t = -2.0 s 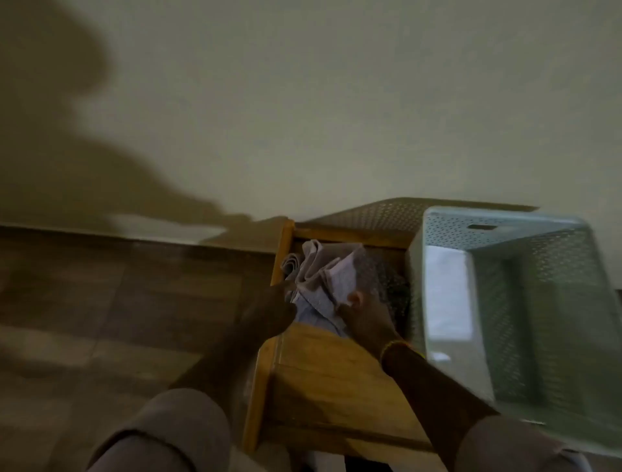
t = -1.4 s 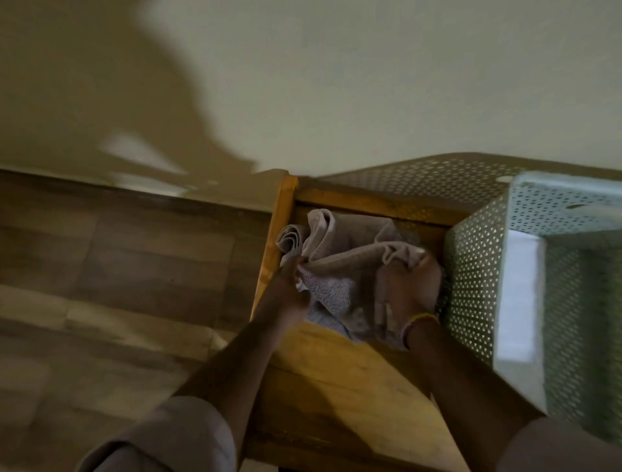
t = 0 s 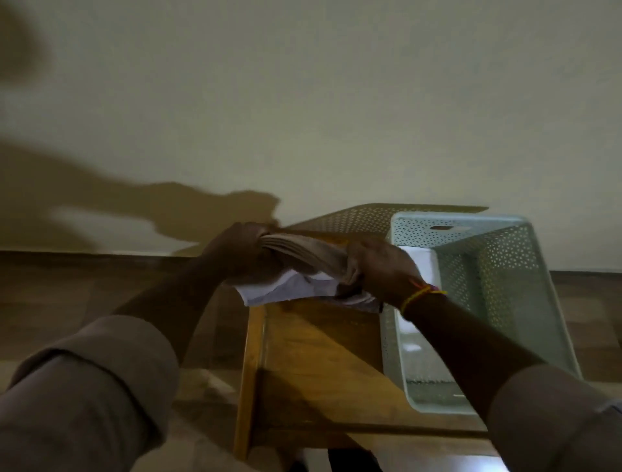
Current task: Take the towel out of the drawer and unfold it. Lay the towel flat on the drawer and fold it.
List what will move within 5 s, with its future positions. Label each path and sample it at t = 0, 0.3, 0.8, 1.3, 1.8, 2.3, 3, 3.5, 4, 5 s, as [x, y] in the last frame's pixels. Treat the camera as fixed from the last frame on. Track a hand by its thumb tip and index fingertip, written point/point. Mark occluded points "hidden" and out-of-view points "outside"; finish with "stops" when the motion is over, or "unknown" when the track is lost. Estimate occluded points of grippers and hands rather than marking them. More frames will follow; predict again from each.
grey towel: [311, 272] [322, 230] [323, 97] [305, 324] [304, 363] [308, 348] [311, 344] [312, 341] [312, 333] [310, 312]
left hand: [279, 248]/[274, 254] [249, 143]/[251, 124] outside [253, 384]/[250, 377] outside/[252, 466] [248, 420]/[247, 416] [248, 406]/[252, 398] [281, 409]/[271, 394] [276, 414]/[279, 398] [287, 355]/[282, 342]
right hand: [351, 281]/[351, 254] [423, 148]/[415, 141] outside [373, 387]/[369, 361] outside/[362, 470] [370, 417]/[378, 408] [378, 429]/[372, 410] [358, 415]/[369, 396] [360, 420]/[357, 395] [335, 339]/[346, 324]

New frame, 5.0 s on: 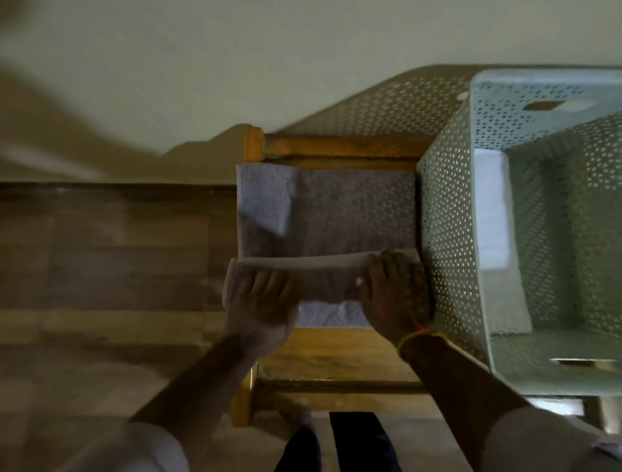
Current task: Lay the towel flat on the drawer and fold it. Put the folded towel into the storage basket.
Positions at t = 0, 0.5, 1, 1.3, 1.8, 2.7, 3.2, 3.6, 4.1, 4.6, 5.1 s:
grey towel: [327, 245] [332, 241] [332, 238] [337, 256] [339, 240] [342, 260] [340, 263] [337, 258] [334, 258] [341, 298] outside
left hand: [295, 305]/[287, 287] [287, 313]/[298, 258] [277, 299]/[283, 270] [275, 285]/[283, 250] [317, 226]/[302, 189] [287, 214]/[258, 212] [287, 193]/[282, 214] [284, 185]/[273, 184] [308, 248]/[298, 262] [331, 282]/[314, 244] outside
right hand: [364, 281]/[378, 260] [366, 325]/[376, 274] [391, 288]/[388, 272] [381, 271]/[388, 261] [354, 228]/[369, 204] [339, 254]/[368, 228] [338, 253]/[370, 226] [337, 252]/[369, 226] [343, 248]/[361, 236] [357, 280]/[353, 267] outside

